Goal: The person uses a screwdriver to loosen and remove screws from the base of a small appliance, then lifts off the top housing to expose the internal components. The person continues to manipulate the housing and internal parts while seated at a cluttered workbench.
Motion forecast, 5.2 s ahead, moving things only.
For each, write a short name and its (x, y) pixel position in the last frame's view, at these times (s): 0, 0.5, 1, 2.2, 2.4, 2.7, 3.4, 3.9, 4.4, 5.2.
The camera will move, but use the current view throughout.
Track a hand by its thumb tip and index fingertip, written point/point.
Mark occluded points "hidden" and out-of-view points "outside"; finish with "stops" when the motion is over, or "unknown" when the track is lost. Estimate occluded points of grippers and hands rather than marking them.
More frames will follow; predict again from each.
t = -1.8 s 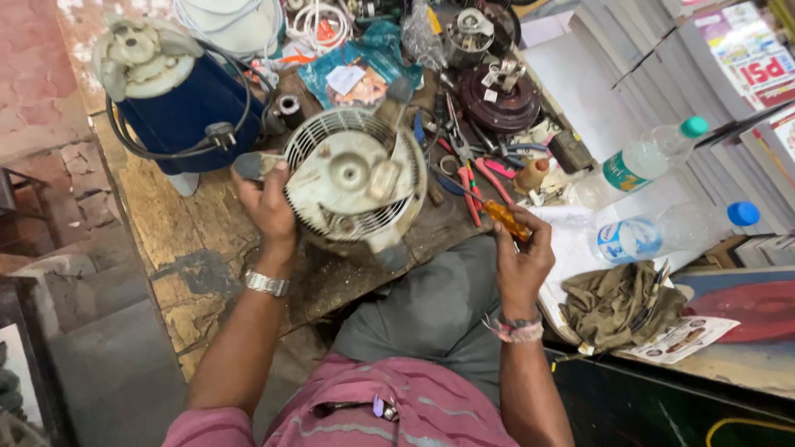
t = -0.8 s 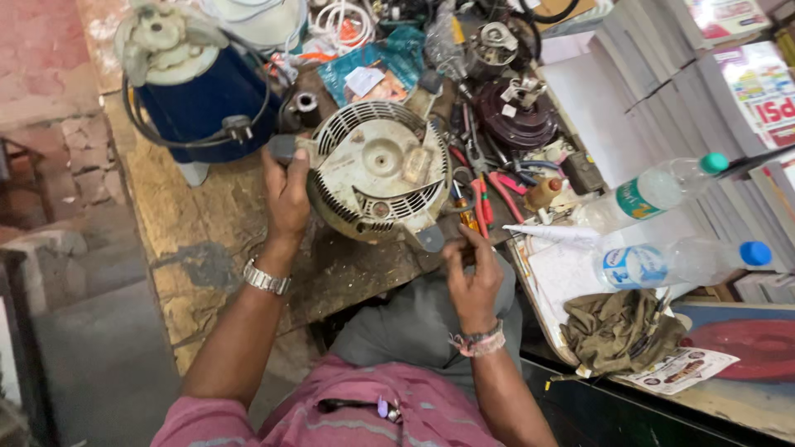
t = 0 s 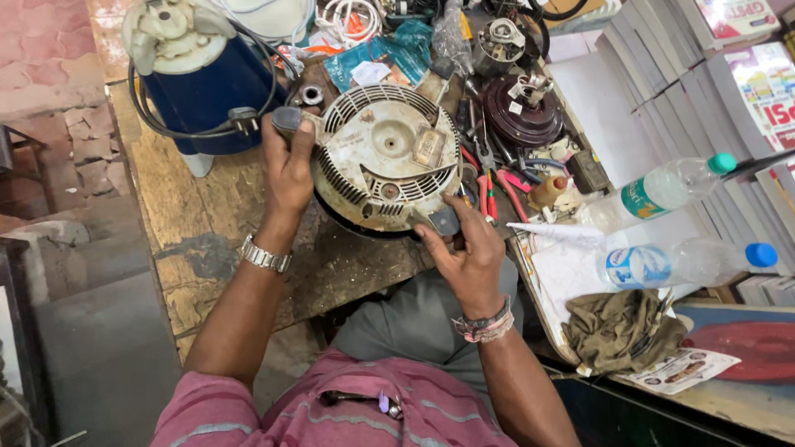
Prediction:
mixer grinder with cream vented base: (386, 155) (388, 153) (385, 151) (383, 154) (388, 152) (383, 155) (384, 155) (389, 129) (377, 115) (363, 113)
left hand: (307, 123)/(305, 120) (303, 126)/(298, 116) (297, 120)/(293, 112) (294, 124)/(292, 110) (303, 122)/(298, 109) (307, 118)/(299, 104) (311, 127)/(306, 117) (317, 88)/(301, 85) (302, 51)/(294, 59) (287, 46)/(288, 58)
right hand: (419, 227)/(447, 196) (419, 231)/(449, 197) (418, 227)/(448, 193) (407, 235)/(441, 198) (413, 233)/(448, 195) (409, 243)/(441, 204) (403, 235)/(440, 199) (426, 204)/(470, 166) (415, 206)/(433, 174) (411, 205)/(419, 171)

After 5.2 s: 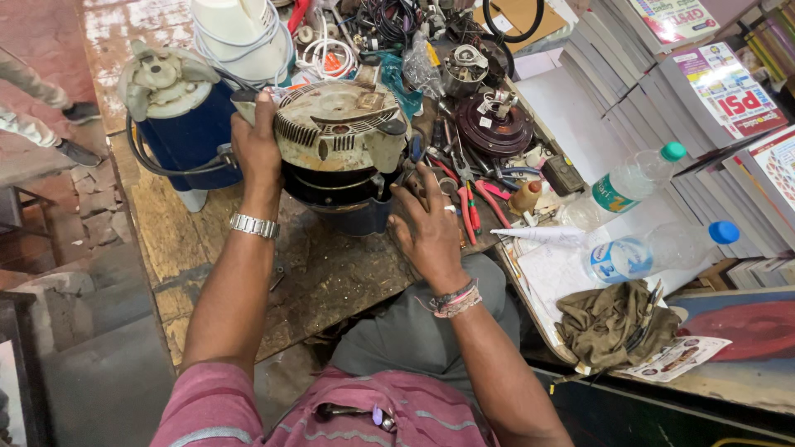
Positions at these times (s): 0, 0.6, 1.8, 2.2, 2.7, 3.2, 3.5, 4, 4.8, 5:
mixer grinder with cream vented base: (340, 142) (352, 165) (366, 190) (377, 188) (388, 199) (401, 205) (397, 204) (399, 205) (397, 204) (388, 201)
orange-handled screwdriver: hidden hidden (453, 231) (485, 214) (557, 176) (544, 178) (530, 178) (521, 149) (496, 127) (496, 128)
left hand: (264, 87)/(267, 98) (282, 147)/(273, 146) (299, 188)/(292, 176) (316, 196)/(300, 182) (332, 167)/(335, 146) (354, 173)/(358, 144) (350, 173)/(353, 145) (348, 175)/(352, 148) (345, 173)/(349, 145) (335, 170)/(339, 143)
right hand: (392, 221)/(395, 188) (396, 245)/(412, 219) (450, 250)/(465, 233) (448, 234)/(459, 219) (565, 169)/(579, 156) (631, 158)/(580, 159) (613, 154)/(566, 156) (588, 117)/(541, 127) (540, 71)/(519, 95) (550, 67)/(538, 74)

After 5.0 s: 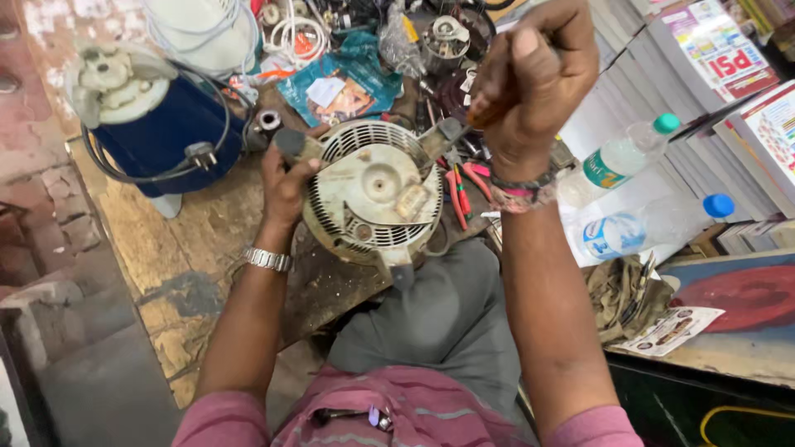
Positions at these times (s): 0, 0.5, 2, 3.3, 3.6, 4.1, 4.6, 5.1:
mixer grinder with cream vented base: (374, 190) (350, 180) (352, 193) stops
orange-handled screwdriver: (482, 112) (405, 68) (427, 62) (407, 71) (396, 73) (414, 68) (419, 65) (411, 65)
left hand: (314, 162)/(317, 132) (282, 138)/(263, 109) (401, 145)/(406, 120) (399, 145)/(397, 128) (389, 143)/(393, 128) (399, 147)/(403, 126) stops
right hand: (538, 42)/(524, 49) outside (402, 111)/(407, 106) (392, 117)/(396, 105) (382, 125)/(397, 107) (394, 112)/(399, 96) (400, 107)/(397, 78) (395, 117)/(396, 88)

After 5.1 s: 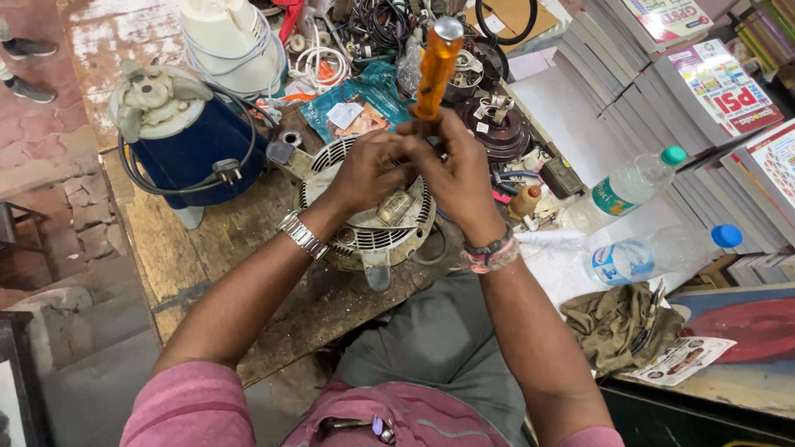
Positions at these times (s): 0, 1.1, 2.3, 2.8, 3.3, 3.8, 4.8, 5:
mixer grinder with cream vented base: (369, 214) (376, 196) (370, 190) (372, 190) (355, 172) (345, 172) (373, 189) (376, 182)
orange-handled screwdriver: (430, 97) (457, 125) (410, 153) (393, 153) (391, 155) (397, 150) (382, 111) (388, 149)
left hand: (417, 171)/(418, 156) (368, 270)/(343, 220) (379, 260)/(354, 212) (378, 223)/(377, 210) (371, 229)/(372, 209) (371, 234)/(370, 221) (382, 213)/(379, 207) (376, 216)/(373, 207)
right hand: (412, 144)/(415, 118) (418, 158)/(425, 139) (385, 183)/(395, 169) (380, 188)/(389, 171) (370, 143)/(380, 104) (373, 133)/(363, 134) (368, 99)/(359, 79) (356, 172)/(366, 140)

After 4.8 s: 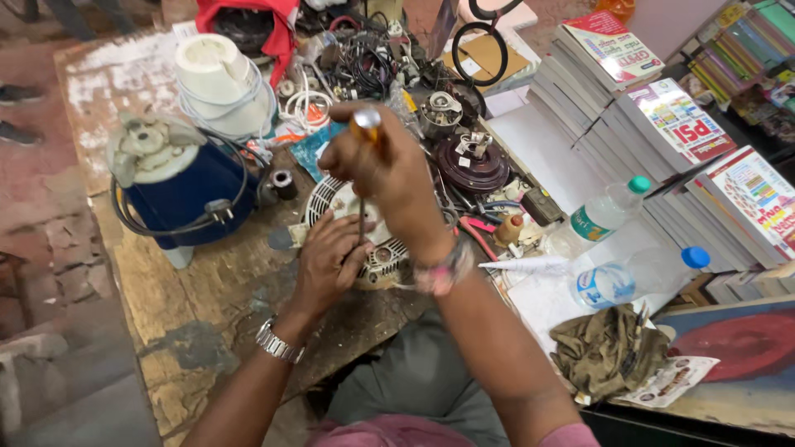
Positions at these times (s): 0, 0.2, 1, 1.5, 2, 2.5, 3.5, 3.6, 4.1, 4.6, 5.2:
orange-handled screwdriver: (366, 155) (373, 189) (365, 188) (376, 186) (390, 183) (386, 185) (376, 190) (380, 187) (400, 191) (503, 241) (399, 299)
right hand: (353, 146)/(345, 127) (343, 211)/(352, 181) (358, 224)/(353, 203) (364, 226)/(355, 199) (369, 222)/(363, 196) (361, 224)/(360, 202) (367, 224)/(363, 203) (369, 227)/(362, 206) (370, 225)/(366, 189) (454, 269)/(451, 251) (375, 300)/(372, 299)

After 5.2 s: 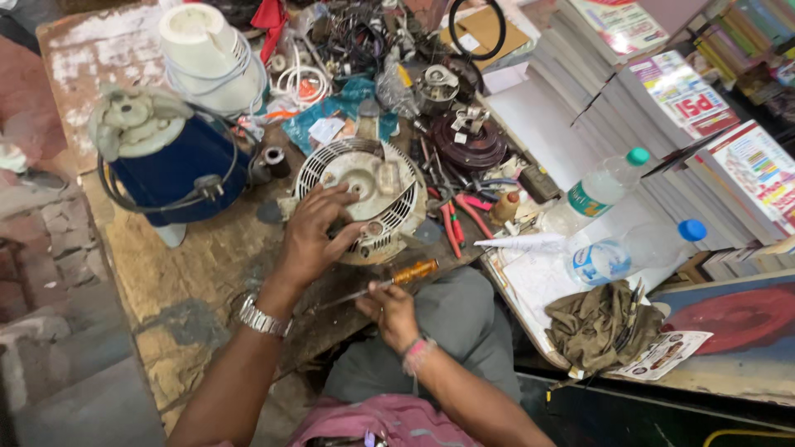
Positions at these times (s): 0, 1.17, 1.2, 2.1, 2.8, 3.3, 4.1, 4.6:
left hand: (363, 227)/(348, 222) (224, 229)/(215, 233) (217, 212)/(210, 217) (376, 150)/(366, 146) (374, 152)/(367, 134) (379, 146)/(362, 133) (373, 145)/(372, 135) (378, 153)/(376, 144)
right hand: (371, 280)/(369, 278) (375, 296)/(378, 278) (378, 295)/(380, 278) (370, 295)/(367, 287) (370, 293)/(367, 285) (373, 293)/(369, 284) (368, 298)/(365, 288) (367, 297)/(364, 288)

